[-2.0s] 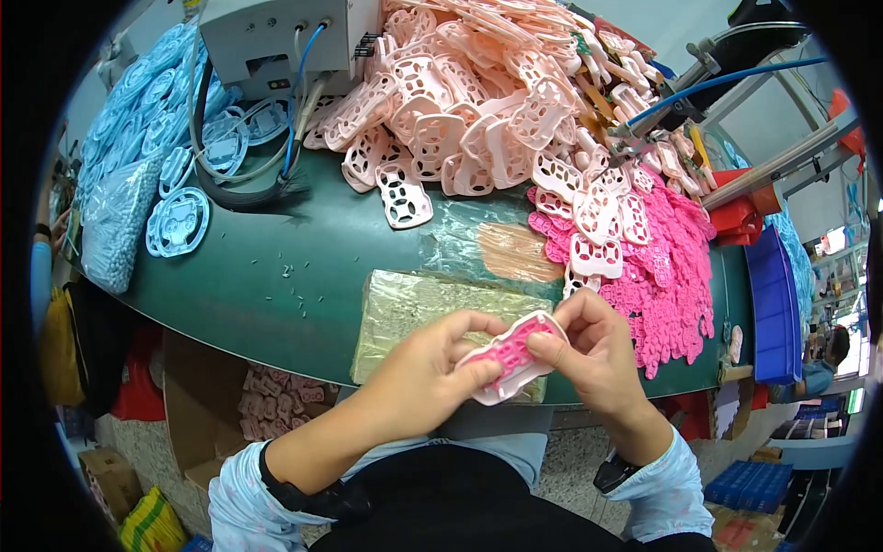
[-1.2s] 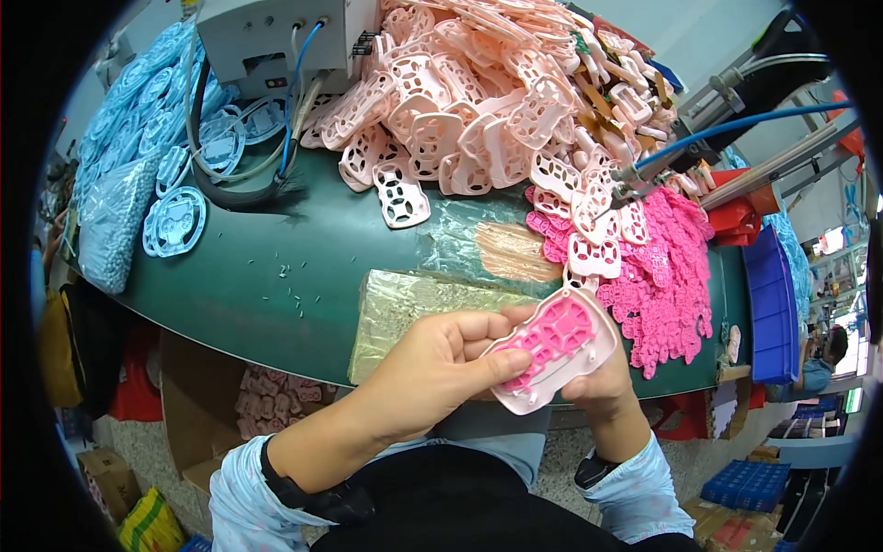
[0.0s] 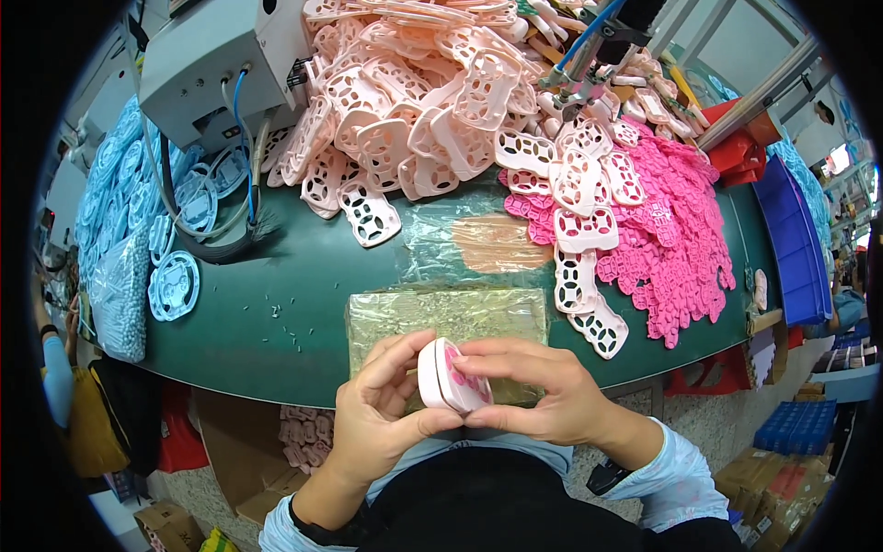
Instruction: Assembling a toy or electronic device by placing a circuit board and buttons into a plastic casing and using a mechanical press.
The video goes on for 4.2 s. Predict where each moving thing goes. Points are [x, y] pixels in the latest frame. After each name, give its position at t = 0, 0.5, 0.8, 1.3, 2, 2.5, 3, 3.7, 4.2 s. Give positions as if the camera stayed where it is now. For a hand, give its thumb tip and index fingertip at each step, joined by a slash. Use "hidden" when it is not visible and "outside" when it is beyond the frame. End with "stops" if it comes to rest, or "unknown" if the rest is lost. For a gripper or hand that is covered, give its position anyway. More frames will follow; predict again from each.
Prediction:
pink front casing with magenta buttons: [462, 377] [446, 366] [449, 381] [451, 386] [461, 372] [465, 359] [463, 364] [455, 362] [479, 361]
pink back casing with fitted circuit board: [433, 378] [427, 365] [433, 381] [438, 382] [455, 360] [466, 372] [464, 378] [460, 387] [481, 375]
left hand: [458, 423]/[430, 331] [456, 394]/[425, 316] [446, 408]/[432, 342] [455, 406]/[440, 349] [422, 396]/[424, 354] [443, 393]/[442, 354] [439, 404]/[441, 353] [428, 377]/[432, 346] [464, 399]/[463, 354]
right hand: [474, 423]/[458, 365] [462, 399]/[458, 340] [455, 396]/[436, 347] [448, 399]/[436, 358] [478, 368]/[460, 337] [496, 377]/[473, 337] [498, 391]/[476, 344] [487, 378]/[478, 322] [498, 384]/[490, 345]

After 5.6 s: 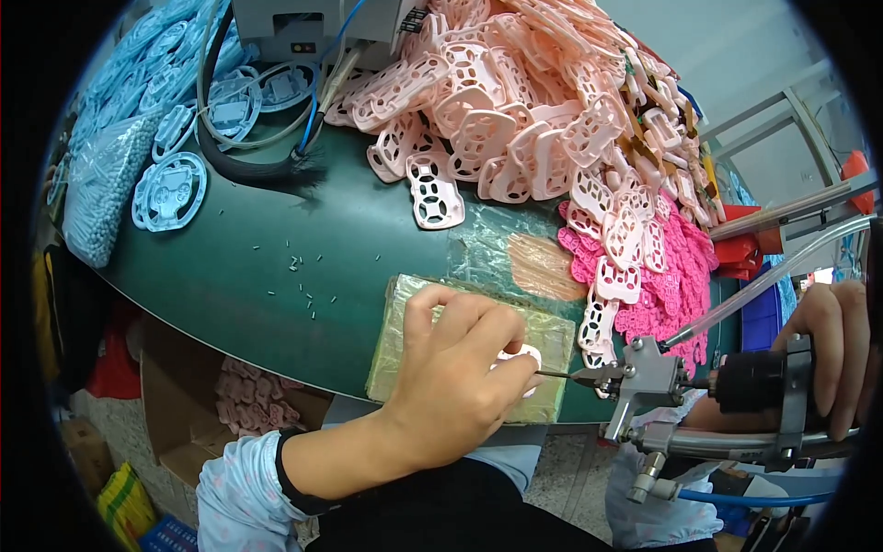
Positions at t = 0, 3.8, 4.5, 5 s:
pink front casing with magenta buttons: hidden hidden [520, 373] [501, 388]
pink back casing with fitted circuit board: [516, 367] [497, 353] [519, 351] [490, 403]
hanging black electric screwdriver: [756, 382] [743, 406] [820, 220] [775, 122]
left hand: [526, 384]/[516, 375] [532, 406]/[541, 353] [469, 387]/[499, 341] [459, 426]/[495, 375]

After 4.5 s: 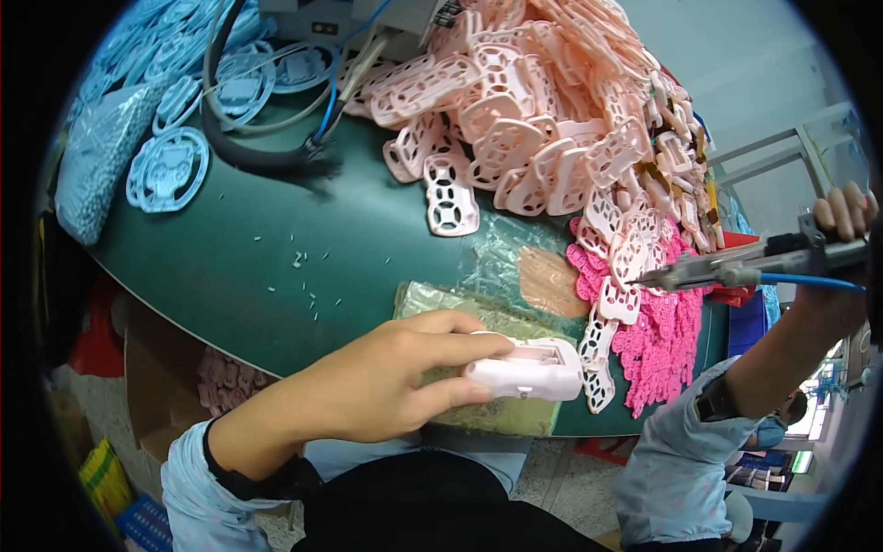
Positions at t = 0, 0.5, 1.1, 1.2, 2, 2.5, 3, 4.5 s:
pink front casing with magenta buttons: [524, 388] [511, 405] hidden hidden hidden hidden hidden hidden
pink back casing with fitted circuit board: [524, 366] [500, 420] hidden hidden hidden hidden hidden hidden
hanging black electric screwdriver: [814, 254] [780, 154] stops
pink back casing with battery compartment: hidden hidden hidden hidden [615, 424] [497, 391] [484, 399] [491, 393]
green circuit board with brown back: hidden hidden hidden hidden [588, 483] [571, 440] [599, 419] [491, 447]
left hand: [472, 400]/[504, 355] [467, 442]/[504, 391] [302, 361]/[313, 272] [306, 358]/[315, 274] [613, 444]/[622, 379] [500, 390]/[458, 316] [483, 398]/[459, 349] [465, 434]/[492, 428]

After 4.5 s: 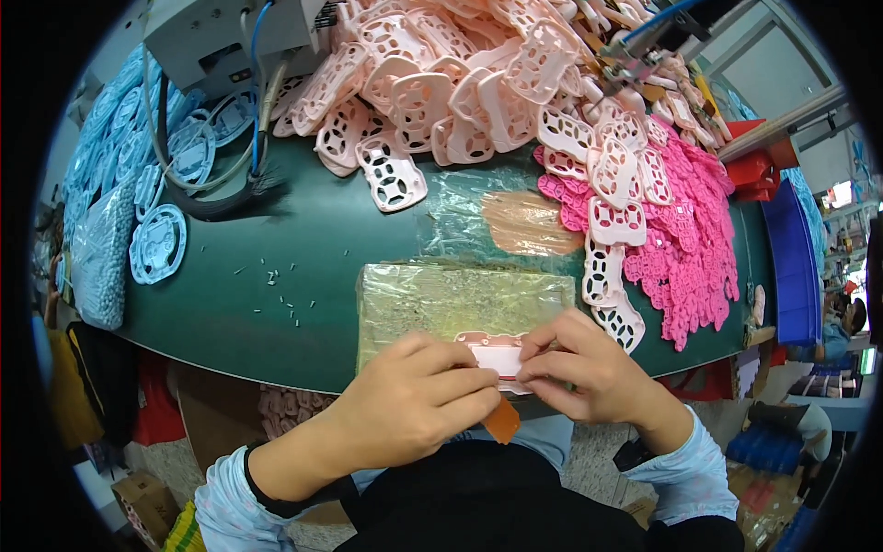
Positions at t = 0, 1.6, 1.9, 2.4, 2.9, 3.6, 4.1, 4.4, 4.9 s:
hanging black electric screwdriver: [683, 19] [683, 19] [683, 19] [683, 19] [683, 19] [683, 19] [683, 19] [683, 19] [767, 293]
pink back casing with battery compartment: [490, 362] [471, 355] [472, 353] [470, 353] [475, 361] [478, 361] [477, 356] [479, 356] [470, 357]
green circuit board with brown back: [499, 420] [501, 422] [503, 421] [497, 416] [477, 362] [478, 356] [480, 356] [487, 351] [473, 352]
left hand: [467, 410]/[490, 399] [461, 416]/[483, 390] [463, 415]/[488, 390] [459, 412]/[484, 383] [459, 413]/[460, 338] [457, 400]/[456, 365] [449, 406]/[482, 374] [461, 409]/[480, 369] [465, 414]/[487, 374]
right hand: [534, 383]/[527, 374] [526, 410]/[516, 384] [527, 408]/[514, 387] [526, 447]/[521, 416] [518, 356]/[510, 335] [503, 380]/[492, 352] [512, 381]/[499, 352] [824, 149]/[829, 121] unknown

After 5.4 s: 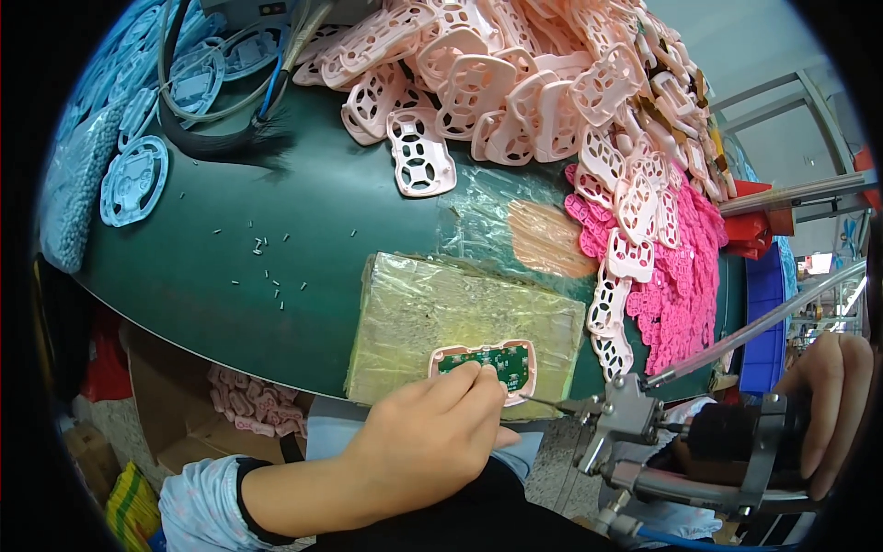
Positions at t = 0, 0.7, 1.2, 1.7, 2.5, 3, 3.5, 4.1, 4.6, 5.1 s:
hanging black electric screwdriver: [770, 401] [749, 482] [737, 478] [768, 447] [733, 410] [756, 445] [740, 467] [742, 423] [728, 424] [786, 426]
left hand: [491, 439]/[497, 394] [489, 415]/[500, 389] [490, 418]/[500, 388] [482, 421]/[504, 388] [480, 423]/[490, 396] [502, 425]/[507, 388] [496, 420]/[506, 389] [483, 423]/[506, 389] stops

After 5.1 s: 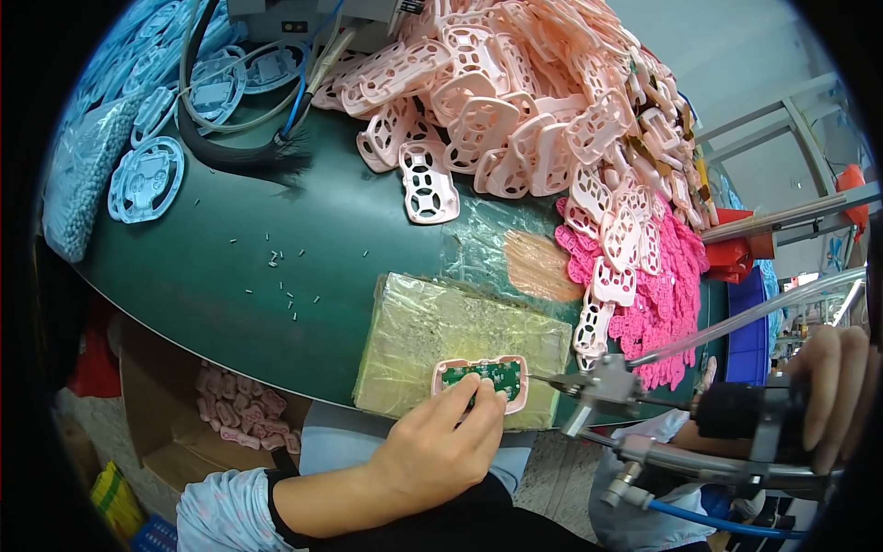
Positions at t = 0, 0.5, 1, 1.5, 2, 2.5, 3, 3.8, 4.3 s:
hanging black electric screwdriver: [752, 413] [702, 392] [797, 463] [726, 472] [601, 464] [852, 326] [831, 183] [814, 144] [814, 144]
pink back casing with battery compartment: [480, 385] [485, 385] [478, 387] [461, 391] [466, 387] [477, 379] [464, 376] stops
green circuit board with brown back: [483, 378] [488, 381] [484, 385] [463, 387] [469, 384] [478, 375] [463, 374] stops
left hand: [480, 430]/[489, 403] [482, 431]/[504, 402] [465, 412]/[480, 362] [454, 404]/[460, 331] [457, 403]/[463, 336] [466, 400]/[464, 330] [305, 319]/[280, 278] [295, 317]/[291, 288] [290, 319]/[298, 296]

